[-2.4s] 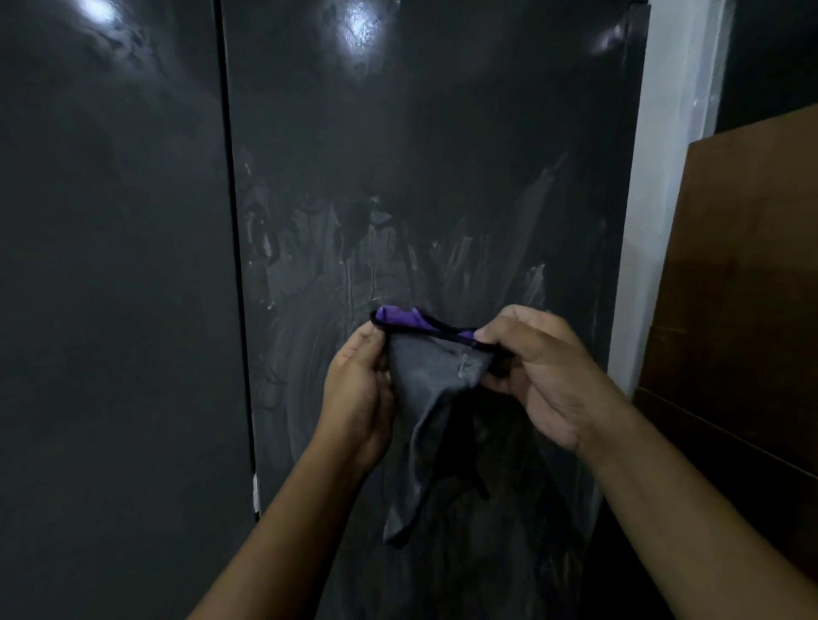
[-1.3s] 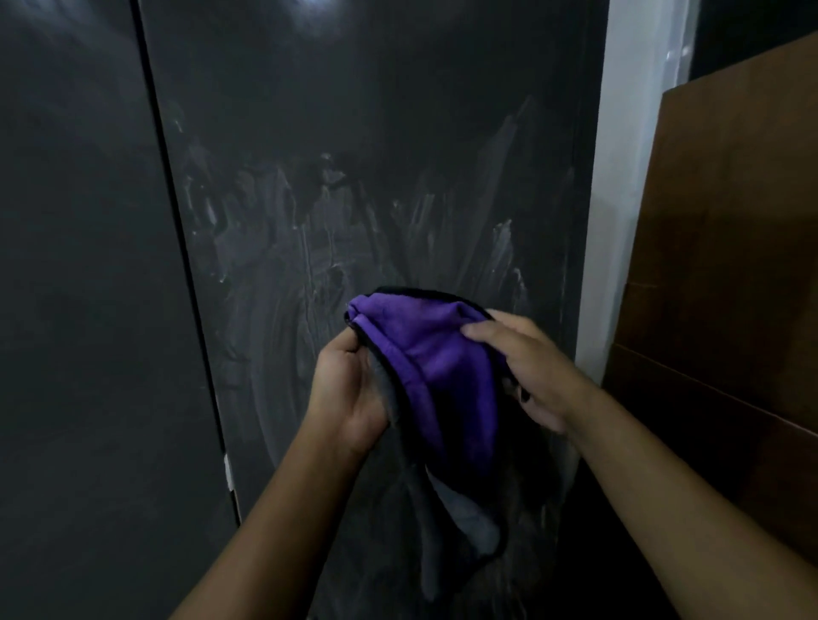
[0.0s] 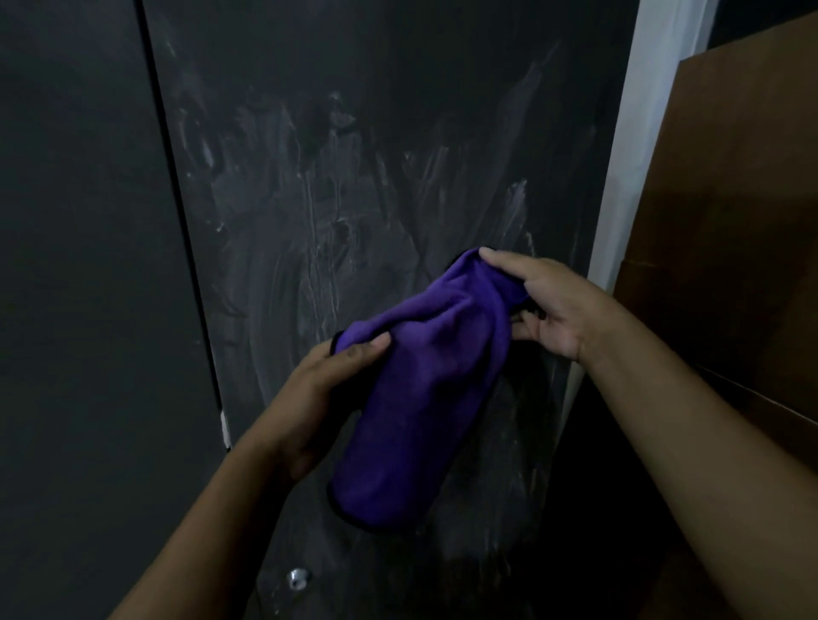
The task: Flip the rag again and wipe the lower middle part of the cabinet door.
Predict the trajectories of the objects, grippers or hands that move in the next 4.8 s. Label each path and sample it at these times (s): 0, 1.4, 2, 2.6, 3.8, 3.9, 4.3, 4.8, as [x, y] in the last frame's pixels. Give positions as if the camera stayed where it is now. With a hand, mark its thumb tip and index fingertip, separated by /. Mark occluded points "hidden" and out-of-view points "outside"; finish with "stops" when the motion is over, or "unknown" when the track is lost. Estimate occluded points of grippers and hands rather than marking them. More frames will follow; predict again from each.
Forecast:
purple and gray rag: [422, 384] [489, 271] [534, 127] [498, 177] [560, 149] [581, 138] [517, 75] [476, 41]
left hand: [395, 342]/[418, 332] [512, 223]/[458, 147] [546, 23]/[527, 24] [531, 83]/[513, 89] [455, 1]/outside outside outside outside
right hand: [472, 255]/[467, 270] [456, 184]/[454, 184] [545, 27]/[549, 25] [526, 146]/[541, 94] [546, 115]/[514, 102] [573, 97]/[540, 82] [477, 66]/outside [448, 21]/outside

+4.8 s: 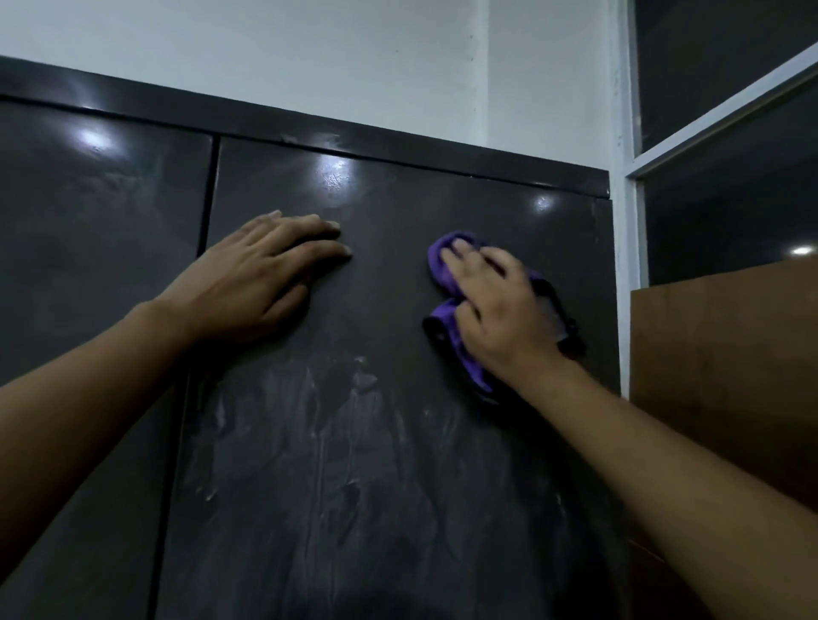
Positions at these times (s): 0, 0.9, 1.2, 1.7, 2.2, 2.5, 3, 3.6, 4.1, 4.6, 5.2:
purple and gray rag: [488, 317] [463, 362] [405, 303] [473, 293] [466, 313] [465, 337] [471, 340] [444, 318] [401, 329] [358, 343] [326, 303]
left hand: [304, 284]/[340, 247] [269, 294]/[305, 247] [268, 292]/[304, 246] [267, 293]/[303, 245] [266, 297]/[302, 247] [269, 297]/[305, 248] [264, 301]/[300, 251] [251, 298]/[285, 257] [220, 305]/[260, 260] [202, 297]/[224, 251] [186, 287]/[205, 253]
right hand: [465, 304]/[446, 256] [419, 342]/[406, 357] [381, 286]/[349, 259] [463, 277]/[424, 251] [450, 295]/[412, 289] [438, 336]/[409, 292] [426, 334]/[414, 282] [405, 297]/[393, 257] [359, 308]/[339, 302] [320, 324]/[301, 317] [288, 279]/[265, 266]

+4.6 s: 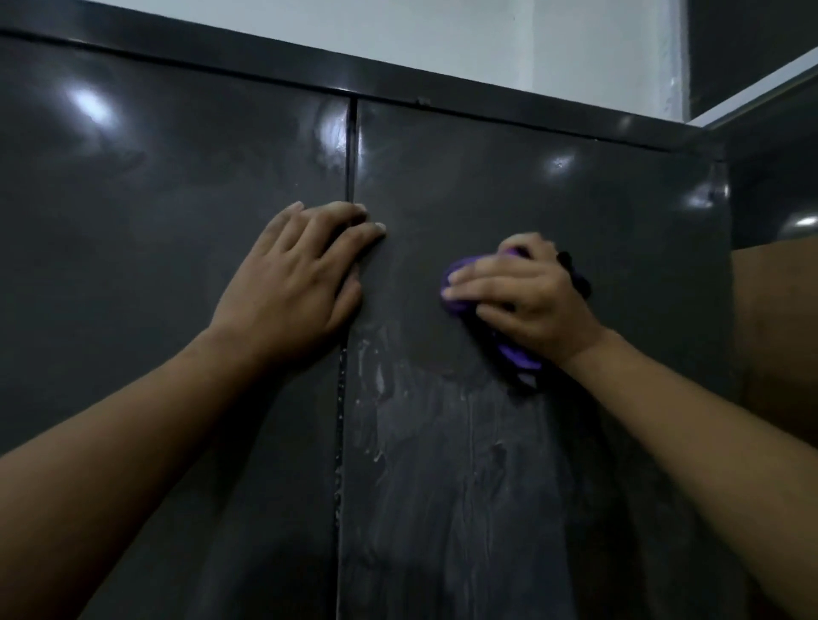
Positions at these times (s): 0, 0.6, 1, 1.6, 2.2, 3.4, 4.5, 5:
purple and gray rag: [509, 311] [475, 271] [441, 378] [466, 358] [467, 297] [449, 427] [434, 483] [464, 535]
left hand: [358, 267]/[368, 220] [341, 256]/[353, 222] [325, 253]/[328, 224] [327, 278]/[342, 227] [348, 289]/[372, 244] [322, 290]/[329, 238] [320, 351]/[327, 296] [323, 352]/[328, 295]
right hand: [467, 292]/[446, 286] [434, 247]/[409, 235] [389, 386]/[365, 388] [416, 369]/[396, 373] [423, 279]/[396, 273] [394, 432]/[376, 429] [380, 457]/[352, 451] [407, 536]/[381, 535]

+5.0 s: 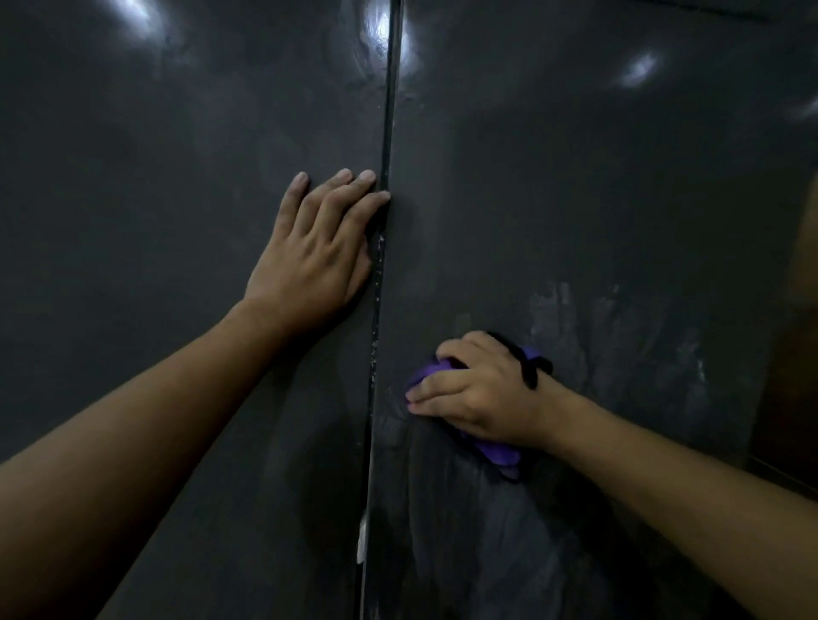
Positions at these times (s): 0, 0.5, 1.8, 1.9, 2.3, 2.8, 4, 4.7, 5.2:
purple and gray rag: [479, 403] [465, 389] [513, 332] [509, 363] [577, 310] [548, 326] [577, 283] [593, 286] [595, 276]
left hand: [364, 240]/[369, 186] [365, 242]/[370, 186] [370, 265]/[397, 205] [369, 266]/[396, 206] [392, 268]/[405, 213] [557, 301]/[545, 252] [583, 284]/[593, 241] [599, 282]/[620, 247] [614, 267]/[625, 244]
right hand: [431, 398]/[409, 397] [420, 372]/[399, 370] [479, 305]/[452, 296] [472, 341]/[445, 337] [564, 270]/[533, 241] [579, 284]/[546, 232] [681, 285]/[657, 242] [681, 282]/[669, 230] [691, 282]/[665, 237]

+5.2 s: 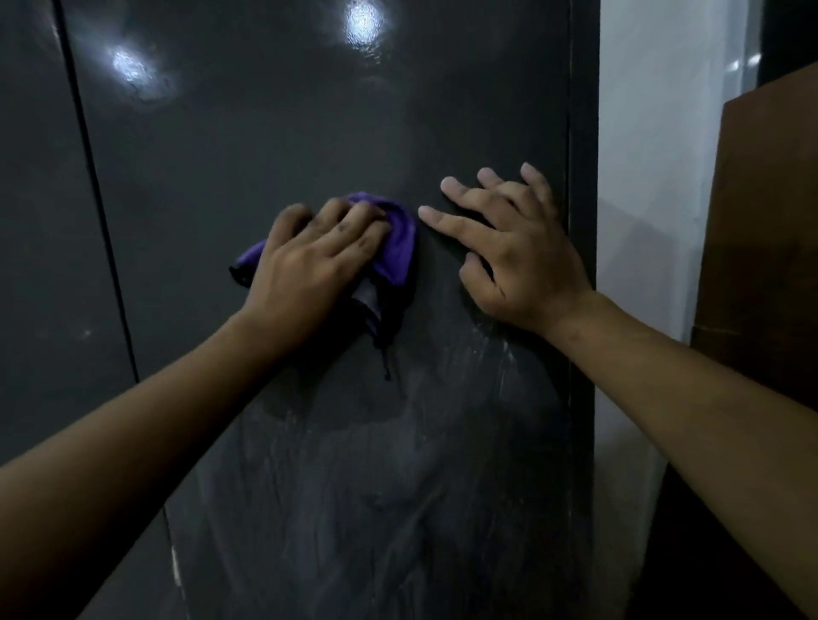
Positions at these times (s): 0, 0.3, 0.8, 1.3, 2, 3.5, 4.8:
purple and gray rag: [345, 262] [390, 333] [408, 279] [430, 323] [463, 341] [460, 268] [135, 341]
left hand: [364, 249]/[377, 220] [409, 320]/[429, 295] [428, 271]/[443, 247] [447, 316]/[468, 294] [491, 334]/[508, 313] [473, 274]/[495, 240] [145, 331]/[159, 292]
right hand: [468, 250]/[430, 204] [479, 200]/[442, 147] [475, 217]/[460, 142] [476, 217]/[461, 141] [477, 218]/[463, 142] [577, 268]/[539, 198] [236, 304]/[185, 256]

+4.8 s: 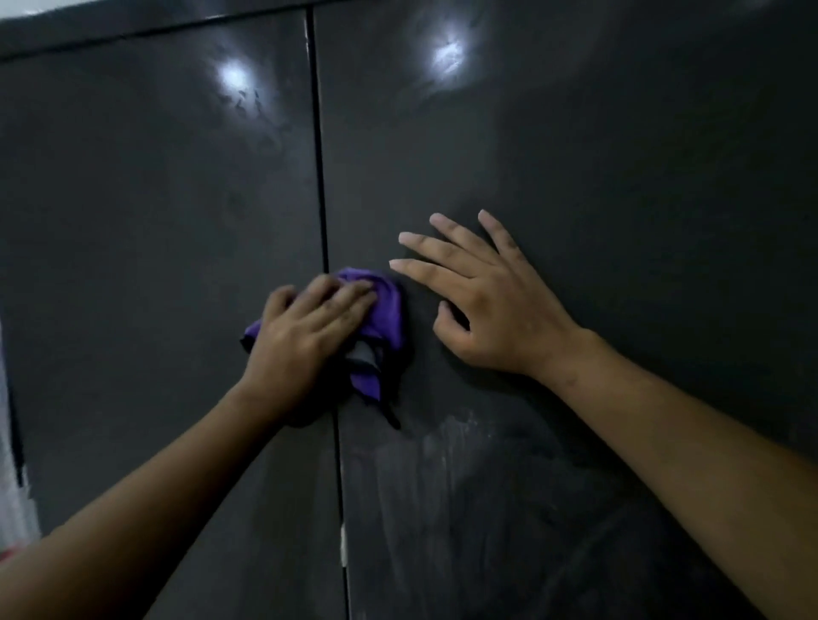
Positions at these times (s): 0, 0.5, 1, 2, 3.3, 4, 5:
purple and gray rag: [343, 332] [261, 435] [226, 284] [376, 374] [390, 413] [376, 441] [486, 434]
left hand: [350, 323]/[366, 288] [273, 436]/[292, 396] [235, 286]/[234, 244] [380, 374]/[402, 333] [411, 412]/[438, 405] [397, 445]/[431, 423] [504, 449]/[528, 403]
right hand: [444, 304]/[401, 256] [353, 313]/[339, 241] [352, 313]/[338, 244] [447, 278]/[426, 213] [504, 310]/[532, 226] [508, 309]/[532, 237] [575, 337]/[556, 261]

